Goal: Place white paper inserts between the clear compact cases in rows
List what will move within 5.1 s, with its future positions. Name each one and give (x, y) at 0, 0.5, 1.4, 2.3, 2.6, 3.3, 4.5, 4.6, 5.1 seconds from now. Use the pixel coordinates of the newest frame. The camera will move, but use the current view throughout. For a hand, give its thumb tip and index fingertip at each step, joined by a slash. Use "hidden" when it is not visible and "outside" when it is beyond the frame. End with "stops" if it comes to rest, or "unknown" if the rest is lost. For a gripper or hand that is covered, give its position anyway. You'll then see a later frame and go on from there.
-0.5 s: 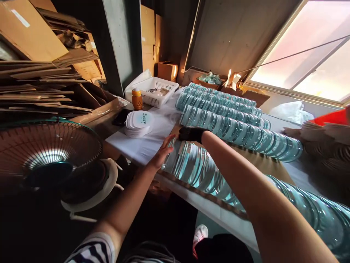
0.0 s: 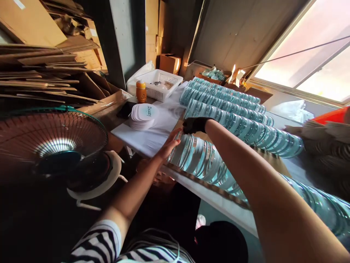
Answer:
right hand: (183, 134)/(184, 134) (174, 163)/(174, 161) unknown

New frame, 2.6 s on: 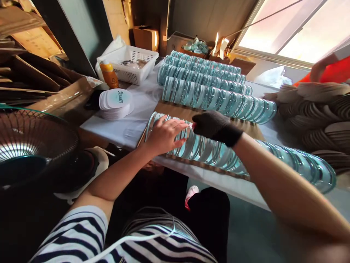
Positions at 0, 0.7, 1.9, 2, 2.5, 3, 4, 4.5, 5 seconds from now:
left hand: (185, 139)/(190, 127) (205, 145)/(208, 130) (222, 153)/(225, 136) (222, 153)/(225, 136) (219, 154)/(223, 136) (239, 162)/(244, 144) (235, 162)/(241, 144) (220, 157)/(229, 139) (234, 163)/(240, 142)
right hand: (192, 130)/(193, 129) (212, 125)/(210, 128) (229, 132)/(227, 135) (223, 130)/(218, 132) (220, 169)/(219, 170) unknown

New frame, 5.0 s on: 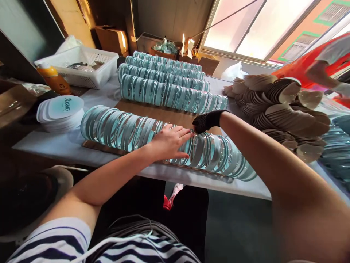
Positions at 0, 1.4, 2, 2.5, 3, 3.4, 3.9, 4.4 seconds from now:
left hand: (189, 155)/(193, 134) (209, 161)/(214, 140) (217, 157)/(220, 141) (224, 163)/(228, 142) (223, 164)/(228, 142) (225, 163)/(228, 142) (237, 165)/(242, 143) (236, 168)/(244, 149)
right hand: (197, 133)/(197, 135) (212, 135)/(215, 135) (210, 175)/(209, 175) (226, 138)/(228, 136) (226, 137)/(226, 136) (231, 143)/(235, 143) (244, 162)/(242, 162) (239, 131)/(244, 136)

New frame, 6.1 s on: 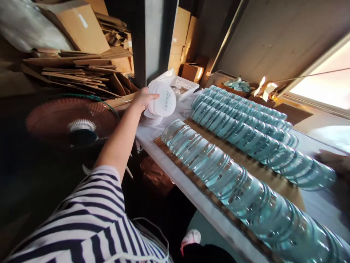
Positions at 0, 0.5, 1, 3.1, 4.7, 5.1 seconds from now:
stack of white paper inserts: (161, 99) (247, 213) (267, 236) outside outside outside
left hand: (166, 96)/(161, 90) (254, 219)/(247, 207) (291, 249)/(278, 225) outside outside outside

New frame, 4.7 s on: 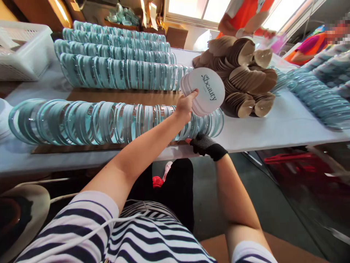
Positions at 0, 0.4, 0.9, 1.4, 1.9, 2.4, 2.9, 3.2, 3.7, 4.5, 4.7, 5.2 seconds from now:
stack of white paper inserts: (202, 91) (207, 92) (186, 85) (182, 86) (180, 88) (183, 86) (173, 79) (166, 82) (163, 83) (145, 84) (144, 76) (143, 81)
white paper insert: hidden (215, 91) (215, 141) (190, 134) hidden hidden hidden hidden hidden hidden hidden hidden
white paper insert: hidden hidden hidden hidden hidden hidden hidden (175, 137) (171, 120) hidden hidden hidden
white paper insert: hidden hidden hidden hidden hidden hidden hidden hidden hidden (169, 78) (195, 110) (153, 131)
left hand: (197, 90)/(197, 85) (202, 92)/(203, 91) (180, 84)/(179, 79) unknown
right hand: (187, 141)/(194, 146) (232, 109)/(241, 100) (228, 142)/(233, 141) (197, 139)/(200, 135) (189, 131)/(189, 132) (195, 118)/(196, 116) unknown

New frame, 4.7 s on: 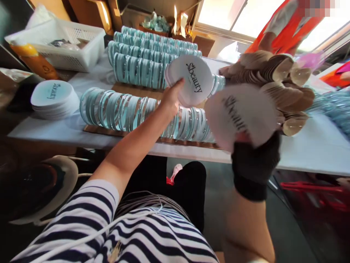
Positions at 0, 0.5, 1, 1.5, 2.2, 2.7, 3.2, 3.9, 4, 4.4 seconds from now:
stack of white paper inserts: (189, 80) (185, 85) (184, 84) (181, 85) (165, 77) (164, 79) (168, 79) (142, 72) stops
white paper insert: (241, 117) (185, 131) hidden hidden hidden hidden hidden hidden hidden hidden
white paper insert: hidden hidden hidden (189, 84) (168, 125) (167, 119) hidden hidden hidden hidden
white paper insert: hidden hidden hidden hidden hidden hidden hidden (165, 138) (154, 129) (149, 121)
left hand: (184, 79)/(185, 76) (177, 81)/(179, 79) (177, 82)/(179, 82) (180, 85)/(181, 85) (158, 74)/(160, 71) (156, 75)/(159, 72) (161, 76)/(162, 73) (131, 62)/(135, 60) (138, 68)/(138, 65) (137, 67)/(139, 66)
right hand: (233, 132)/(249, 123) (189, 132)/(191, 130) (181, 139)/(178, 139) (194, 101)/(206, 81) (172, 134)/(176, 122) (168, 125)/(169, 126) unknown

